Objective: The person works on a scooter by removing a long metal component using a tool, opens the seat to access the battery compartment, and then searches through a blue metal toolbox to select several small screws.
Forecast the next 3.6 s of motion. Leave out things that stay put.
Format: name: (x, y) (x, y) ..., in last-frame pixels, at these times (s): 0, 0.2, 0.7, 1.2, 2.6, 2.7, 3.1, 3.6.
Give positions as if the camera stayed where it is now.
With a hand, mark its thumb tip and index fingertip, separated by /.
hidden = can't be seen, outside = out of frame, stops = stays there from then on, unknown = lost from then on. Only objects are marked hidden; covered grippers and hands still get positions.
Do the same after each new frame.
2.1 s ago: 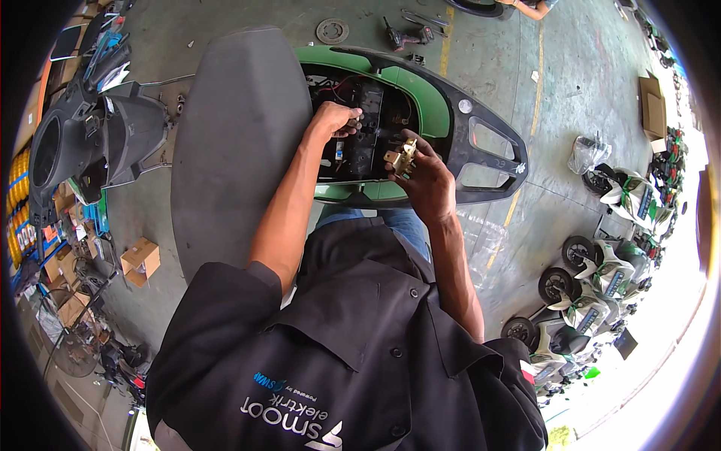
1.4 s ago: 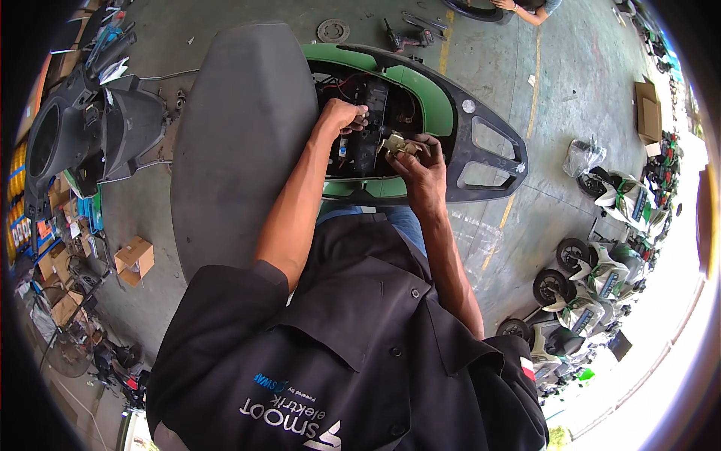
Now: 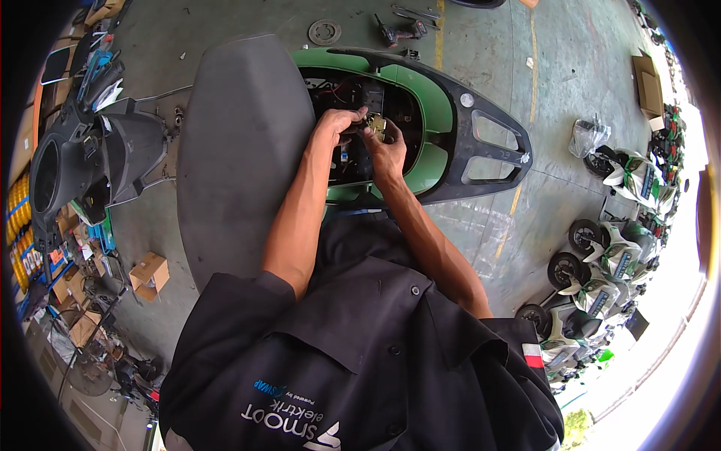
left hand: (368, 109)/(364, 118) (368, 109)/(365, 117) (369, 107)/(367, 115) (365, 110)/(366, 115) (368, 101)/(376, 117) (367, 99)/(376, 116) (365, 100)/(375, 105) (364, 108)/(372, 106)
right hand: (367, 130)/(383, 120) (365, 132)/(384, 123) (357, 133)/(381, 126) (371, 128)/(375, 124) (373, 117)/(367, 121) stops

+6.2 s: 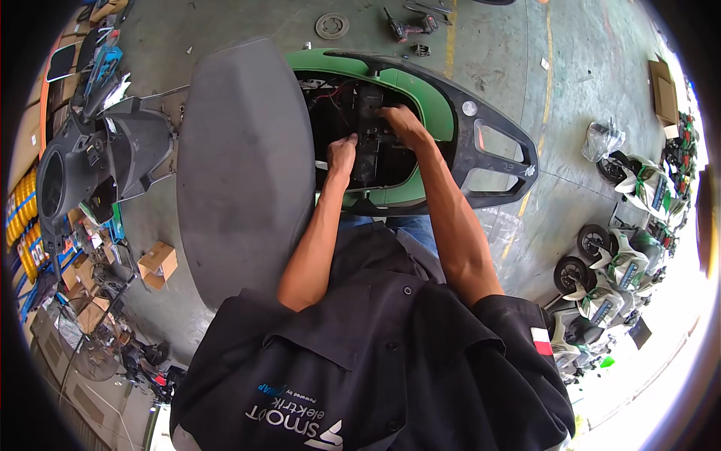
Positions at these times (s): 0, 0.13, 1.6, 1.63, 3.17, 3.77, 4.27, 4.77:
left hand: (351, 132)/(356, 140) (355, 134)/(357, 137) (340, 245)/(336, 237) (340, 249)/(336, 241) (251, 312)/(249, 308) (155, 256)/(156, 249) (99, 225)/(97, 219) (125, 242)/(128, 239)
right hand: (376, 115)/(381, 121) (376, 109)/(384, 118) (378, 97)/(375, 92) (381, 92)/(378, 88) (174, 231)/(181, 226) (201, 194)/(206, 196) (151, 185)/(154, 184) (116, 150)/(118, 149)

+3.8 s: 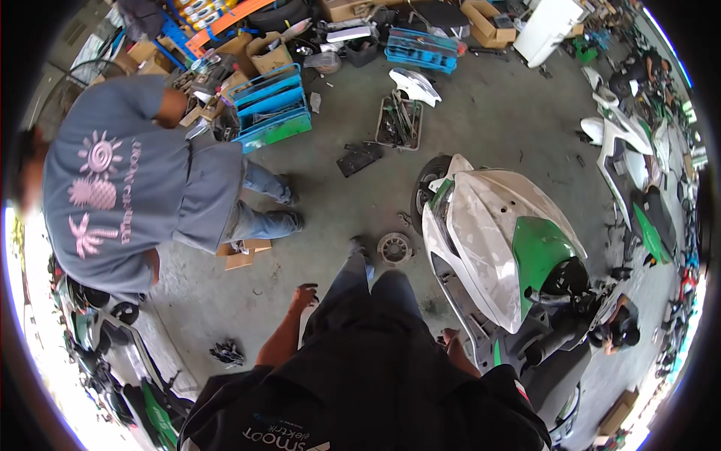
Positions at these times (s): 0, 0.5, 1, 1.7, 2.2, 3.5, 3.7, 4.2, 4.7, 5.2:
left hand: (313, 292)/(318, 285) (299, 165)/(302, 154) (287, 221)/(286, 219) (266, 104)/(269, 107) (265, 82)/(268, 85) (274, 111)/(278, 112) (264, 113)/(268, 113) (346, 20)/(349, 23) (372, 43)/(374, 48) (348, 53)/(350, 59)
right hand: (443, 329)/(439, 331) (417, 263)/(415, 263) (397, 158)/(395, 157) (362, 148)/(361, 153) (432, 150)/(454, 146) (422, 121)/(417, 127) (407, 98)/(400, 108) (313, 120)/(299, 124) (294, 83)/(284, 81) (244, 95)/(243, 91)

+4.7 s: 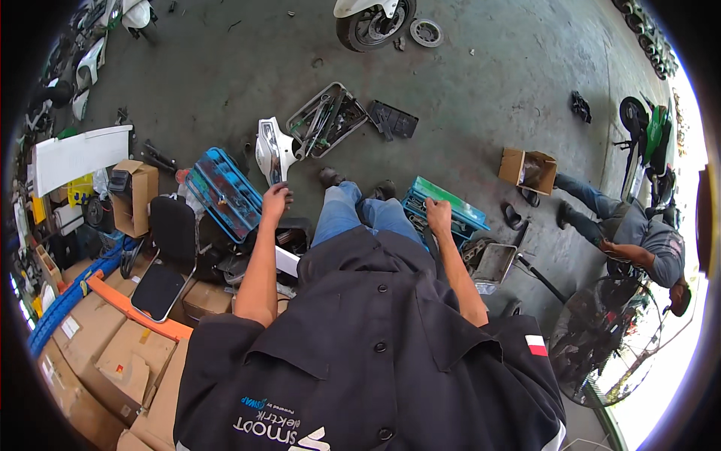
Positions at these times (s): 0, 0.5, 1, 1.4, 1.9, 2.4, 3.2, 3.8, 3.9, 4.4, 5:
blue metal cantilever toolbox with green-painted lid: (446, 214) (446, 214) (446, 214) (446, 214) (446, 214) (438, 237) (431, 246) (432, 249) (434, 248) (437, 243) (439, 241)
left hand: (285, 189)/(287, 183) (327, 196)/(327, 190) (340, 190)/(338, 182) (376, 142)/(376, 141) (450, 163)/(450, 162) (453, 194)/(446, 198) (447, 225)/(442, 222) (453, 230)/(455, 223) (452, 231)/(456, 224) (459, 230)/(458, 226) (454, 228)/(465, 233)
right hand: (428, 197)/(431, 211) (464, 243)/(457, 251) (457, 247)/(443, 257) (461, 242)/(443, 239) (457, 206)/(458, 219) (457, 207)/(452, 206) (440, 244)/(436, 240) (448, 251)/(442, 248) (452, 244)/(447, 239) (452, 239)/(445, 242) (443, 255)/(445, 263)

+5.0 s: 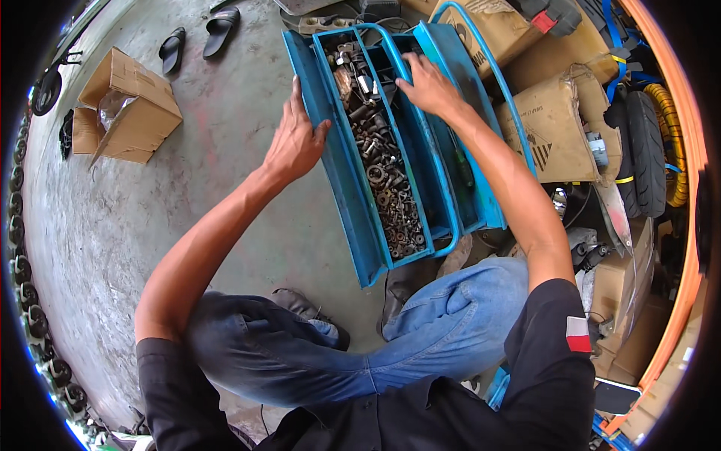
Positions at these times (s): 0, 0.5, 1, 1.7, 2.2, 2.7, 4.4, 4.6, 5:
blue metal cantilever toolbox with green-painted lid: (400, 147) (402, 172) stops
left hand: (323, 116)/(305, 80) (329, 127)/(341, 87) (329, 135)/(345, 113) (330, 135)/(340, 110) (326, 132)/(334, 109) (324, 126)/(340, 101) (328, 125)/(338, 106) unknown
right hand: (400, 77)/(412, 57) (386, 151)/(374, 137) (403, 148)/(398, 139) (375, 112)/(365, 89) (356, 118)/(347, 93) (404, 193)/(396, 191) (395, 206)/(396, 217) (403, 204)/(391, 205) (435, 224)/(413, 220)

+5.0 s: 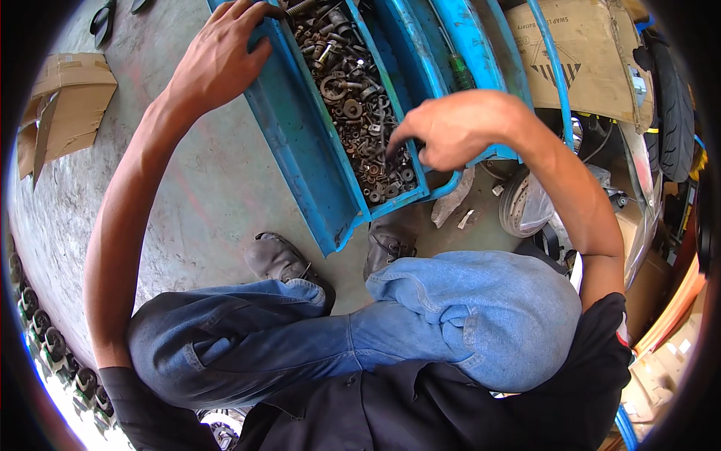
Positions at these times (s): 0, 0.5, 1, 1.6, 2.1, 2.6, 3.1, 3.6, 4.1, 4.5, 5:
right hand: (431, 154)/(398, 148) (427, 100)/(383, 83) (415, 128)/(409, 121) (415, 142)/(393, 136) (428, 142)/(408, 141) (419, 142)/(397, 140) (429, 191)/(395, 164) (425, 127)/(416, 123) (416, 126)/(408, 119) (426, 138)/(388, 125) (412, 93)/(384, 72)

